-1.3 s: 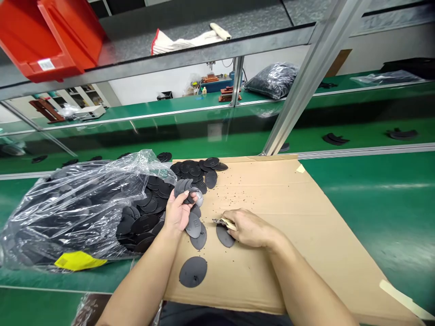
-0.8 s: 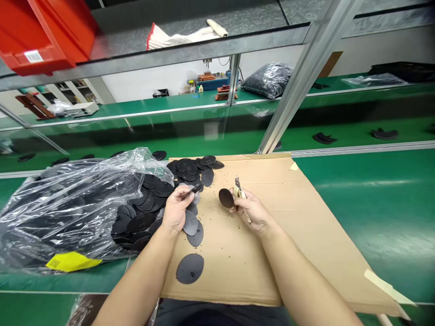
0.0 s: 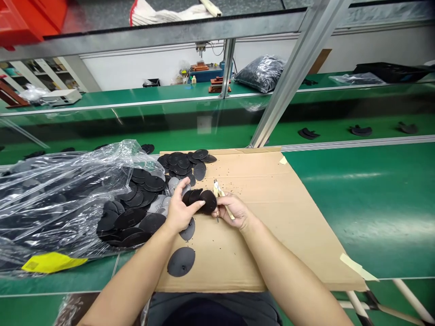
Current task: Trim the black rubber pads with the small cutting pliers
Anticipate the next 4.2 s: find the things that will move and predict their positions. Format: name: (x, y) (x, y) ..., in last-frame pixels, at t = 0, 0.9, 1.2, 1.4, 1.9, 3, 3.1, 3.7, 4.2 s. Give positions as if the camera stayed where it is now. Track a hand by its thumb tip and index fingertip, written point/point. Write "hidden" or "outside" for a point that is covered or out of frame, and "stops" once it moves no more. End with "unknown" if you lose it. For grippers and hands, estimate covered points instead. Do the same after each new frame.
small cutting pliers: (221, 195) (217, 197) (215, 196) (217, 195) (219, 197) (213, 210) (214, 209) (232, 186) (228, 188)
curved black rubber piece: (192, 197) (192, 198) (193, 199) (193, 200) (194, 200) (201, 198) (201, 198) (186, 169) hidden
oval black rubber pad: (207, 202) (200, 200) (200, 201) (200, 202) (200, 202) (201, 198) (201, 197) (188, 171) hidden
left hand: (202, 202)/(190, 179) (202, 202)/(196, 193) (203, 204)/(198, 194) (203, 203)/(200, 197) (203, 202)/(198, 193) (201, 196)/(204, 191) (201, 195)/(204, 191) (189, 166)/(185, 158) (212, 136)/(206, 133)
right hand: (212, 203)/(211, 197) (206, 199)/(209, 199) (204, 201)/(205, 198) (204, 202)/(208, 200) (204, 200)/(210, 202) (206, 207)/(201, 204) (206, 206)/(201, 204) (221, 184)/(220, 181) (220, 183)/(220, 181)

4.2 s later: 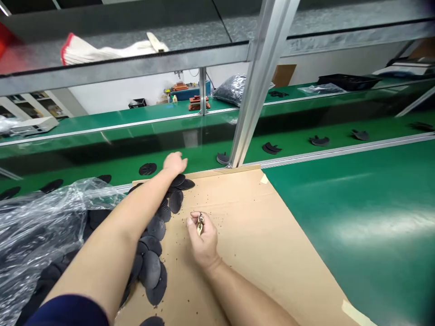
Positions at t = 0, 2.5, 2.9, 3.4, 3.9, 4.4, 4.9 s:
small cutting pliers: (200, 225) (171, 237) (173, 239) (175, 239) (180, 236) (174, 246) (171, 250)
curved black rubber piece: (223, 159) (143, 230) (146, 231) (147, 229) (143, 226) (149, 239) (150, 241)
left hand: (187, 159)/(182, 156) (142, 237)/(151, 230) (149, 234)/(150, 233) (150, 234)/(149, 233) (144, 234)/(143, 223) (148, 232)/(151, 223) (154, 235)/(157, 226)
right hand: (191, 220)/(192, 216) (166, 244)/(166, 223) (171, 245)/(170, 231) (178, 242)/(171, 231) (177, 241)/(171, 231) (172, 250)/(166, 238) (170, 255)/(165, 243)

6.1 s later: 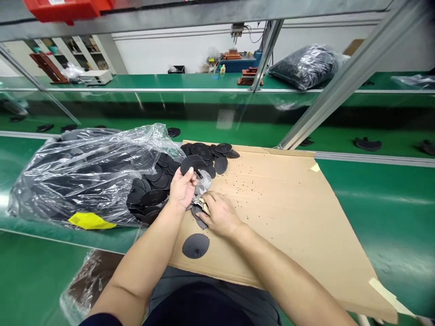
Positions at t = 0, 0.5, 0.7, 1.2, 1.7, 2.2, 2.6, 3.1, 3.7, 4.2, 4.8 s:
small cutting pliers: (203, 205) (247, 185) (246, 187) (249, 187) (243, 191) (242, 188) (240, 189) (238, 191) (239, 192) (238, 199) (253, 183)
curved black rubber piece: (194, 165) (202, 175) (208, 183) (204, 181) (207, 185) (208, 186) (211, 189) (212, 191) (212, 186) (216, 191) (205, 154)
oval black rubber pad: (198, 213) (227, 188) (226, 188) (230, 186) (223, 196) (223, 191) (220, 192) (219, 195) (215, 187) (217, 192) (206, 154)
left hand: (196, 170)/(189, 168) (208, 175)/(208, 176) (219, 187)/(219, 181) (219, 188)/(217, 179) (219, 188)/(217, 186) (222, 192)/(220, 184) (223, 194)/(221, 187) (224, 195)/(224, 189) (221, 187)/(215, 175) (221, 187)/(221, 179) (216, 153)/(213, 146)
right hand: (198, 213)/(201, 201) (231, 187)/(234, 181) (231, 188)/(234, 184) (232, 188)/(236, 184) (230, 192)/(232, 191) (227, 191)/(232, 193) (227, 192)/(232, 194) (226, 194)/(229, 198) (227, 193)/(224, 189) (227, 196)/(224, 193) (243, 180)/(242, 176)

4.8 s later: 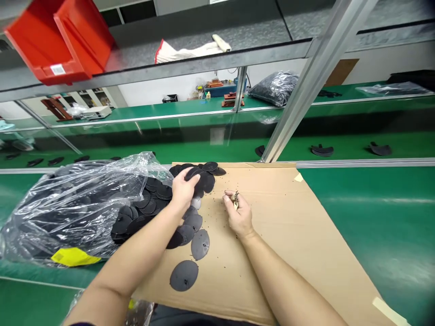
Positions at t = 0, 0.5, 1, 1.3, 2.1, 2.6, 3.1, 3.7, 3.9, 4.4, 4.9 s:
small cutting pliers: (235, 200) (237, 201) (248, 199) (251, 198) (228, 196) (213, 210) (213, 210) (218, 207) (214, 210) (206, 217) (205, 217)
curved black rubber piece: (193, 174) (195, 165) (197, 158) stops
oval black rubber pad: (194, 175) (196, 165) (197, 158) stops
curved black rubber piece: (260, 151) (260, 151) (260, 151) (263, 148) (193, 195) (186, 199) (188, 199) (191, 197) (190, 200) (192, 208) (192, 210)
left hand: (198, 175)/(195, 168) (206, 154)/(206, 148) (255, 151)/(248, 145) (263, 154)/(259, 147) (194, 197)/(193, 190) (192, 201)/(191, 193) (194, 202)/(192, 194) (192, 199)/(188, 196) (188, 197)/(189, 192) (194, 199)/(196, 197) (195, 199)/(196, 198)
right hand: (225, 198)/(225, 194) (229, 197)/(227, 193) (240, 192)/(238, 190) (246, 191)/(241, 191) (223, 201)/(227, 185) (209, 211)/(209, 198) (212, 211)/(209, 201) (215, 210)/(212, 200) (213, 213)/(208, 203) (206, 219)/(201, 208) (206, 221)/(201, 211)

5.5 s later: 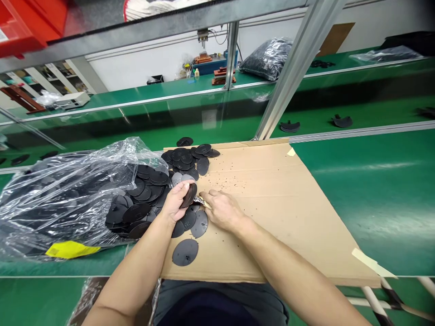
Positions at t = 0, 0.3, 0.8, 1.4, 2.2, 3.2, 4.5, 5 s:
small cutting pliers: (202, 201) (203, 200) (198, 221) (226, 188) (220, 183) (216, 189) (215, 194) (216, 198)
curved black rubber piece: (189, 195) (184, 192) (172, 186) (187, 176) (185, 185) (191, 189) (193, 188) (199, 189)
oval black rubber pad: (199, 224) (199, 224) (198, 229) (212, 190) (202, 188) (200, 192) (196, 188) (201, 189)
left hand: (192, 184)/(193, 183) (188, 182)/(191, 181) (175, 179)/(184, 178) (187, 181)/(184, 177) (200, 189)/(196, 182) (201, 193)/(202, 187) (197, 186)/(196, 179) (201, 189)/(203, 180)
right hand: (207, 205)/(201, 198) (202, 204)/(195, 199) (204, 224)/(200, 226) (214, 189)/(214, 184) (209, 186)/(212, 189) (203, 193)/(205, 192) (204, 195)/(201, 187) (207, 195)/(201, 192)

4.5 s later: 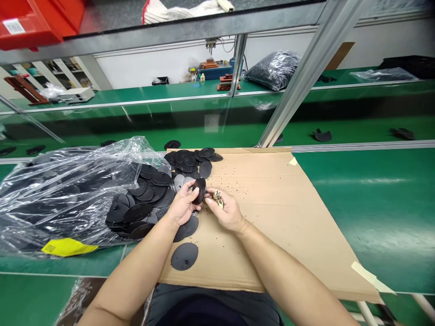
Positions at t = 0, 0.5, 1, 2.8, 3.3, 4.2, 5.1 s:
small cutting pliers: (217, 198) (219, 203) (221, 193) (236, 183) (225, 186) (213, 196) (215, 195)
curved black rubber piece: (198, 191) (205, 193) (201, 184) hidden (192, 141) stops
oval black rubber pad: (199, 191) (205, 193) (205, 186) hidden (192, 141) stops
curved black rubber piece: (279, 139) (279, 139) (279, 139) (232, 131) (194, 186) (190, 187) (190, 185)
left hand: (200, 189)/(199, 182) (204, 192)/(205, 184) (201, 182)/(195, 176) (225, 128)/(223, 125) (194, 184)/(190, 176) stops
right hand: (207, 199)/(204, 191) (210, 199)/(204, 196) (214, 191)/(212, 186) (227, 179)/(231, 171) (217, 189)/(220, 170) (211, 199)/(207, 188) (216, 199)/(208, 190)

